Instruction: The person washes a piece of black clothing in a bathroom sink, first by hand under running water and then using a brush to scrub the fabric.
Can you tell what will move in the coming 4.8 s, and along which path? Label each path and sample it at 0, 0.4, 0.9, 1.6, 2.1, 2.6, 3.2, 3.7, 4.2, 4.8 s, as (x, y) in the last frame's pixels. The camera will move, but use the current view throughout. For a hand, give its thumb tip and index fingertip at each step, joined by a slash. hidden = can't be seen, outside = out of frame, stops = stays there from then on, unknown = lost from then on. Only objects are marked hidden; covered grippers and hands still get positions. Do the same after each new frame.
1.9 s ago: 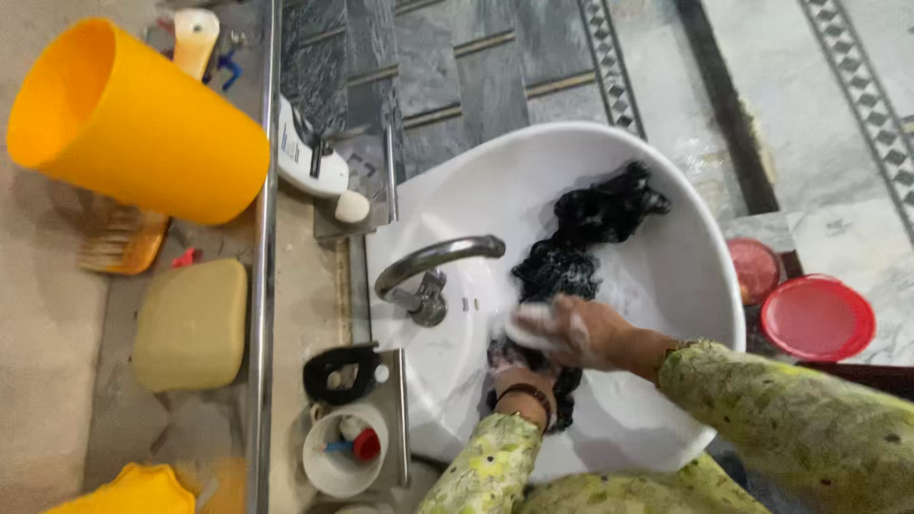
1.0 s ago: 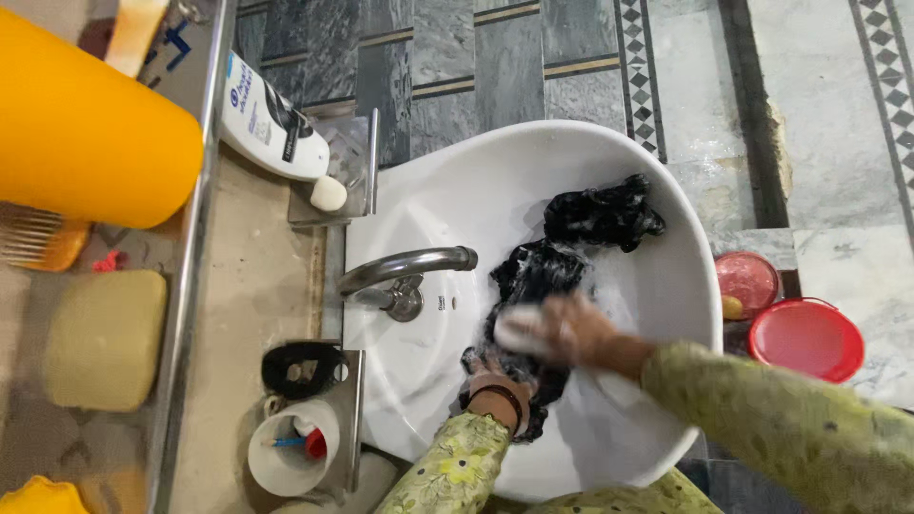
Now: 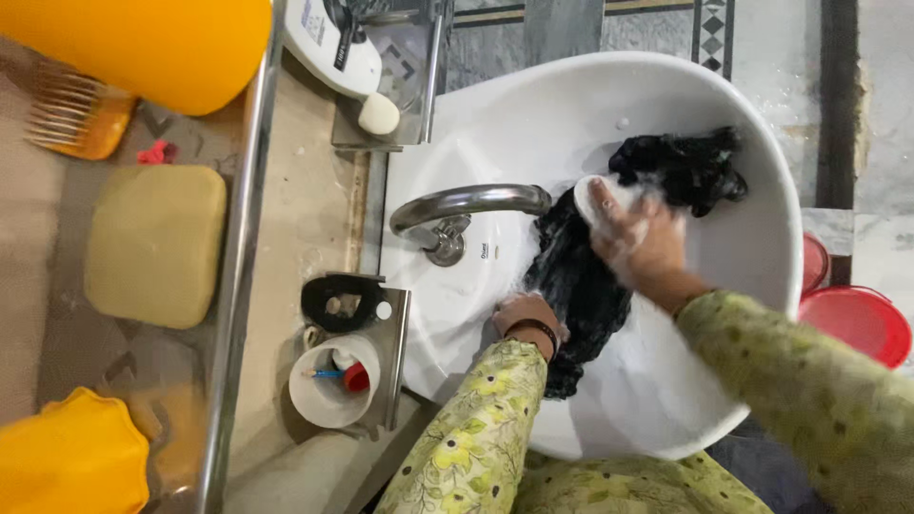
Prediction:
black garment: (583, 271) (580, 269) (600, 222) (606, 265) (596, 324) (591, 315) (597, 319) (601, 259) (575, 327) (593, 310)
white scrub brush: (600, 204) (597, 193) (573, 249) (669, 240) (574, 253) (607, 201) (603, 237) (687, 202) (579, 270) (613, 209)
left hand: (557, 327)/(527, 314) (536, 314)/(521, 304) (542, 317)/(527, 308) (604, 269)/(596, 208) (571, 343)/(546, 350) (557, 354)/(547, 357) (555, 365)/(543, 358) (580, 318)/(581, 295) (578, 361)/(565, 363) (571, 371)/(569, 359)
right hand: (598, 233)/(589, 183) (600, 228)/(588, 172) (590, 289)/(561, 246) (688, 241)/(645, 247) (578, 284)/(538, 261) (608, 234)/(591, 191) (619, 270)/(567, 261) (696, 189)/(690, 170) (602, 293)/(563, 255) (611, 241)/(599, 193)

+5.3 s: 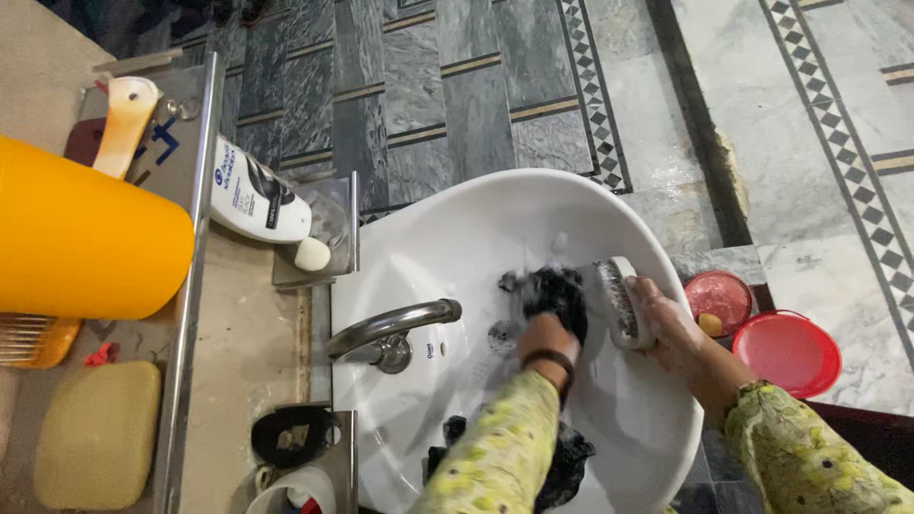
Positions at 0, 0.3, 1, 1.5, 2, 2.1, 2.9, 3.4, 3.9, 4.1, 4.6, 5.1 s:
black garment: (557, 300) (555, 304) (548, 421) (542, 419) (548, 424) (545, 420) (548, 426) (532, 429) (529, 431) (538, 417) (545, 406) (545, 375)
white scrub brush: (624, 301) (615, 299) (582, 267) (530, 309) (535, 348) (565, 297) (427, 278) (373, 290) (357, 310) stops
left hand: (564, 338)/(552, 329) (575, 359)/(566, 321) (516, 367)/(506, 373) (498, 376)/(496, 371) (508, 386)/(502, 380) (511, 389)/(502, 382) (496, 370)/(481, 352) (489, 360)/(480, 345) (483, 348)/(481, 337) (488, 342)/(489, 330) (529, 325)/(526, 312) (514, 320)/(525, 328)
right hand: (634, 282)/(618, 296) (628, 277)/(612, 290) (579, 286)/(586, 247) (530, 327)/(508, 291) (550, 361)/(506, 343) (567, 323)/(526, 292) (435, 322)/(437, 257) (411, 287)/(418, 279) (413, 319)/(402, 299) (502, 299)/(503, 279) (563, 338)/(558, 319) (562, 311)/(570, 306)

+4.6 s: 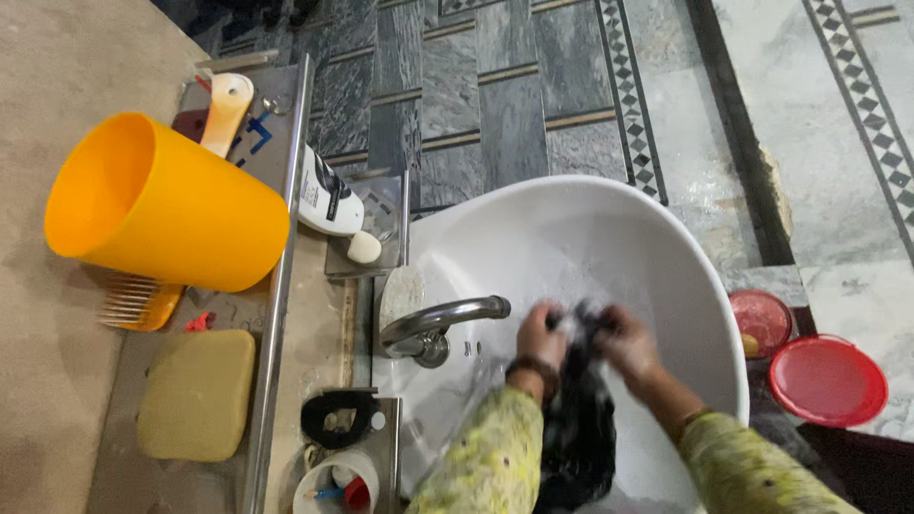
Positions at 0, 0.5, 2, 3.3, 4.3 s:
black garment: (578, 407) (578, 377) (575, 284) (629, 305) (611, 316)
left hand: (564, 327)/(562, 314) (548, 322)/(558, 330) (571, 303)/(551, 287) (657, 351)/(654, 288) (595, 312)/(577, 293)
right hand: (598, 341)/(594, 322) (598, 315)/(606, 311) (583, 285)/(584, 292) (640, 258)/(603, 268) (590, 297)/(555, 310)

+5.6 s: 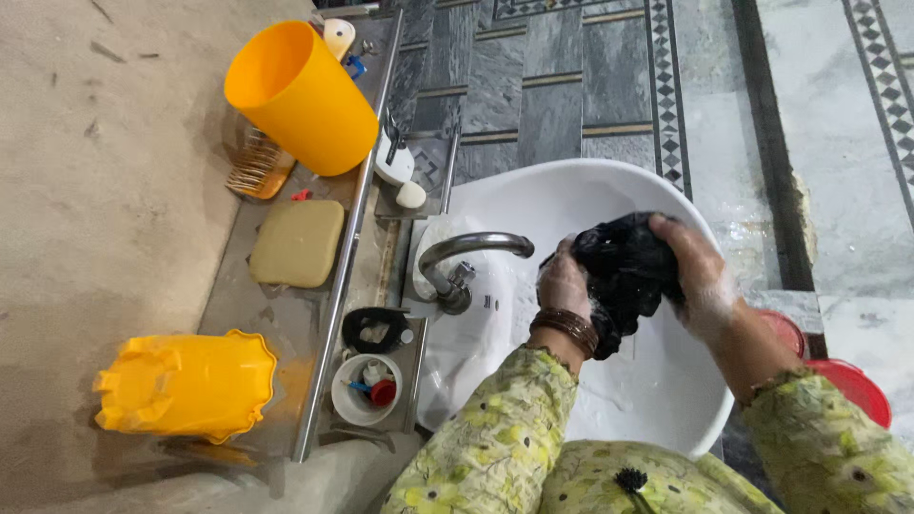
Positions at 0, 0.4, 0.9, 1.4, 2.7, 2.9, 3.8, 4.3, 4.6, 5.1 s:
black garment: (626, 271) (633, 265) (616, 264) (633, 281) (638, 257) (631, 271) (647, 283) (614, 295) (602, 293) (583, 322)
left hand: (566, 236)/(588, 246) (582, 217)/(581, 241) (574, 220)/(610, 219) (585, 234)/(605, 246) (683, 306)/(693, 275) (676, 315)/(696, 295) (677, 291)/(649, 264) (538, 318)/(535, 312) (565, 328)/(546, 285) (522, 277)/(536, 295)
right hand: (657, 220)/(639, 225) (676, 223)/(635, 232) (622, 265)/(632, 236) (672, 225)/(634, 238) (637, 238)/(627, 250) (625, 247)/(616, 255) (591, 265)/(580, 262) (618, 254)/(624, 239) (631, 247)/(620, 239) (617, 281)/(641, 236)

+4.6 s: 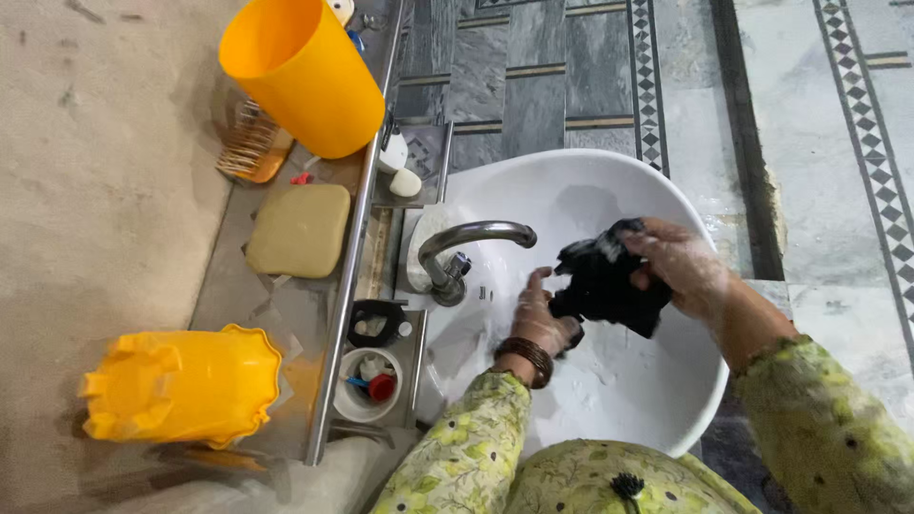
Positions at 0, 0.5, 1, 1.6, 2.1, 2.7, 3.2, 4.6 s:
black garment: (608, 283) (588, 311) (605, 296) (643, 256) (653, 252) (616, 301) (568, 321) (589, 260)
left hand: (569, 318)/(549, 274) (525, 266)/(539, 284) (569, 313)/(531, 261) (532, 293)/(534, 277) (545, 304)/(556, 271) (543, 313)/(542, 291) (514, 286)/(491, 269) (509, 324)/(503, 319)
right hand: (640, 236)/(628, 228) (626, 270)/(649, 224) (645, 279)/(635, 261) (747, 191)/(741, 192) (732, 242)/(730, 217) (707, 238)/(692, 234) (522, 272)/(518, 274) (467, 259)/(462, 266)

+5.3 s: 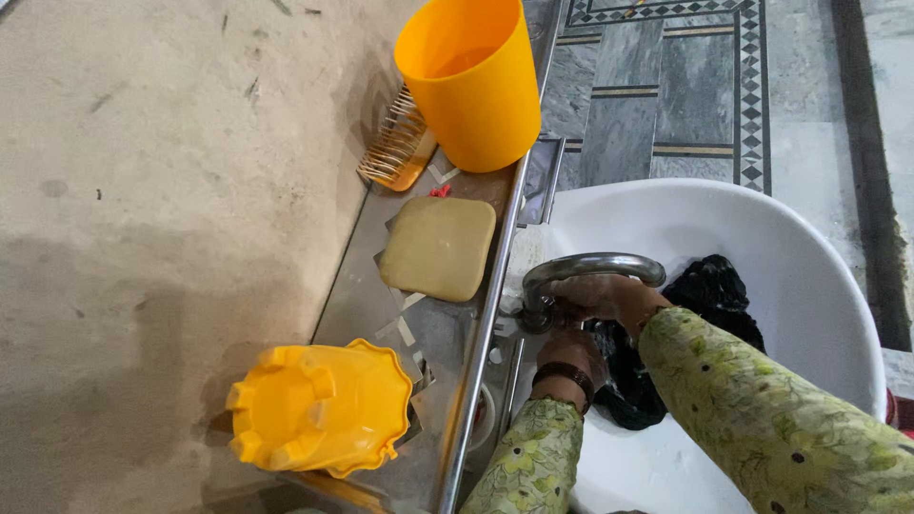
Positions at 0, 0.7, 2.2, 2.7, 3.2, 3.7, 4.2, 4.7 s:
left hand: (593, 361)/(584, 354) (594, 356)/(587, 345) (596, 363)/(590, 359) (593, 356)/(590, 348) (593, 345)/(589, 323) (610, 259)/(623, 263) (622, 259)/(635, 262) (620, 239)/(638, 244)
right hand: (553, 287)/(547, 298) (568, 302)/(546, 292) (547, 294)/(547, 299) (545, 292)/(542, 304) (626, 280)/(626, 287) (649, 250)/(643, 262) (633, 253)/(642, 255) (659, 237)/(634, 246)

